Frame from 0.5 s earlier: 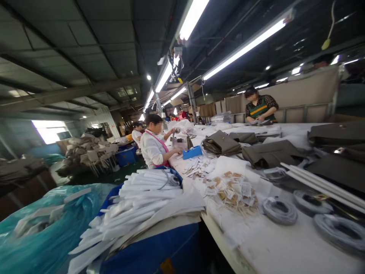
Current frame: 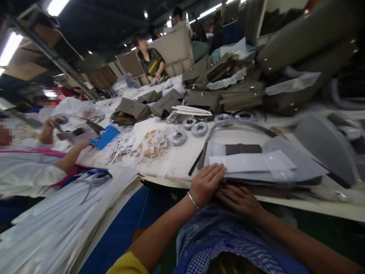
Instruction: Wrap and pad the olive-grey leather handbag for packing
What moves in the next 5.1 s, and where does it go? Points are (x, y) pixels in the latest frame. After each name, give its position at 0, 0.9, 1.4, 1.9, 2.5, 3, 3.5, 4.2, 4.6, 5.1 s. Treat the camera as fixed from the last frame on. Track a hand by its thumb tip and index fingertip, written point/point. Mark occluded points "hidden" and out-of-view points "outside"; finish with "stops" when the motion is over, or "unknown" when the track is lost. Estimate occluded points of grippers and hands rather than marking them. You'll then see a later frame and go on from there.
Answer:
olive-grey handbag with white padding: (257, 161) (236, 156) (236, 152) (257, 157) (254, 161) (253, 159) (251, 162) (246, 157) (246, 154) (248, 157)
translucent white wrapping strip: hidden hidden hidden hidden (223, 194) (226, 200) (229, 187) (222, 169) stops
left hand: (225, 185)/(231, 173) (225, 183)/(225, 168) (226, 183)/(225, 166) (223, 181)/(226, 167) (220, 181)/(228, 168) (219, 179)/(227, 168) (221, 180)/(227, 169) (221, 180)/(221, 178) (221, 178)/(221, 172) (218, 170)/(216, 158)

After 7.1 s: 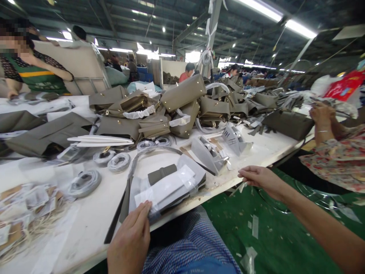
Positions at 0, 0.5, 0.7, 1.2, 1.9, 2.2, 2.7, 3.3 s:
olive-grey handbag with white padding: (167, 185) (166, 186) (165, 186) (157, 189) (166, 187) stops
translucent white wrapping strip: (148, 202) (147, 202) (146, 202) (144, 200) (144, 203) (143, 201) stops
piece of clear tape: (237, 176) (237, 170) (236, 171) (157, 197) (145, 198) (144, 196) (147, 197) (146, 183)
right hand: (239, 171)/(239, 174) (240, 170)/(240, 170) (242, 173)/(238, 172) (166, 198)/(171, 194) (149, 195)/(147, 193) (148, 195)/(146, 193) (146, 195)/(145, 186) (146, 178)/(146, 174)

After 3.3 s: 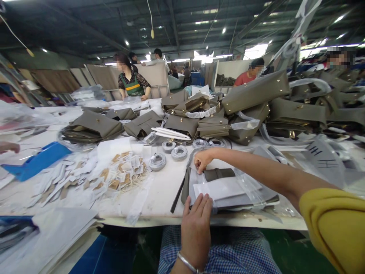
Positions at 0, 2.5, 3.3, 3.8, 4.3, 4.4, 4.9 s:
olive-grey handbag with white padding: (227, 188) hidden (233, 203) (241, 200) (256, 200) (254, 196) (230, 186)
coiled strap in white wrap: (157, 161) (159, 161) (204, 145) (222, 145) (245, 149) (239, 141) (220, 139)
left hand: (206, 211)/(214, 200) (160, 158)/(155, 156) (221, 127)/(211, 138) (248, 126)/(235, 140) (277, 140)/(260, 141) (262, 131)/(247, 133) (236, 132)/(226, 129)

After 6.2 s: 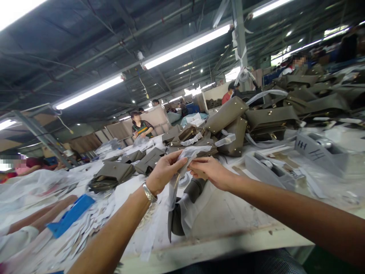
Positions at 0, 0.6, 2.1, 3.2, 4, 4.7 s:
olive-grey handbag with white padding: (189, 199) (187, 204) (185, 207) (194, 193) (196, 196) (195, 198)
coiled strap in white wrap: (184, 166) (185, 166) (183, 169) (192, 167) (193, 168) (195, 169)
brown and white cardboard strip: (190, 167) (196, 173) (194, 172) (189, 163) (190, 173) (191, 168)
left hand: (190, 159)/(191, 151) (187, 160)/(190, 152) (183, 162)/(180, 165) (190, 167)/(188, 163) (182, 177)/(184, 159) (191, 168)/(191, 163)
right hand: (187, 163)/(187, 165) (189, 158)/(184, 163) (197, 168)/(192, 163) (193, 162)/(192, 169) (190, 166)/(190, 172) (192, 169)/(190, 168)

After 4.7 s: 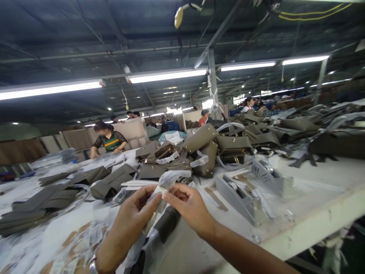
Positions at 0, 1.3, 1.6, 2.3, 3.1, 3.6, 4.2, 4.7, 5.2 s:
olive-grey handbag with white padding: (163, 232) (161, 226) (159, 228) (158, 244) (160, 247) (155, 243) (167, 225) (153, 217) (149, 214)
coiled strap in white wrap: (165, 194) (153, 195) (156, 193) (162, 198) (164, 201) (166, 201) (169, 200) (140, 182) (122, 201)
brown and white cardboard strip: (161, 193) (154, 186) (156, 185) (164, 192) (167, 195) (168, 193) (172, 187) (136, 174) hidden
piece of clear tape: hidden (258, 210) (250, 216) (164, 196) (165, 197) (166, 197) hidden hidden hidden
left hand: (161, 193)/(162, 186) (151, 188)/(150, 181) (151, 189)/(152, 182) (161, 197)/(158, 186) (161, 199)/(159, 192) (162, 198)/(160, 190) (94, 227)/(96, 224) (97, 222)/(91, 227) (98, 171)/(96, 174)
right hand: (163, 194)/(161, 193) (260, 211)/(260, 215) (252, 216)/(253, 221) (163, 197)/(168, 208) (167, 201)/(168, 209) (165, 205)/(166, 207) (179, 205)/(180, 206) (178, 232)/(178, 236) (126, 202)/(126, 188)

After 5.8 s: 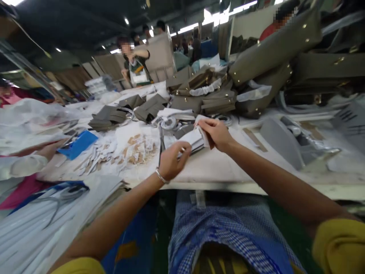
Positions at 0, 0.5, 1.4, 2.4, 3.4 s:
olive-grey handbag with white padding: (185, 139) (185, 139) (185, 139) (187, 142) (207, 158)
coiled strap in white wrap: (169, 123) (169, 123) (169, 123) (167, 121) (206, 120)
paper hang tag with string: (205, 138) (233, 158) (235, 179) (203, 142) (220, 171)
left hand: (190, 151)/(190, 150) (220, 210)/(216, 210) (224, 171)/(222, 170) (161, 128)/(164, 130) (187, 148)/(182, 154)
right hand: (197, 122)/(195, 127) (227, 142)/(223, 145) (221, 162)/(213, 160) (191, 128)/(190, 132) (210, 154)/(208, 144)

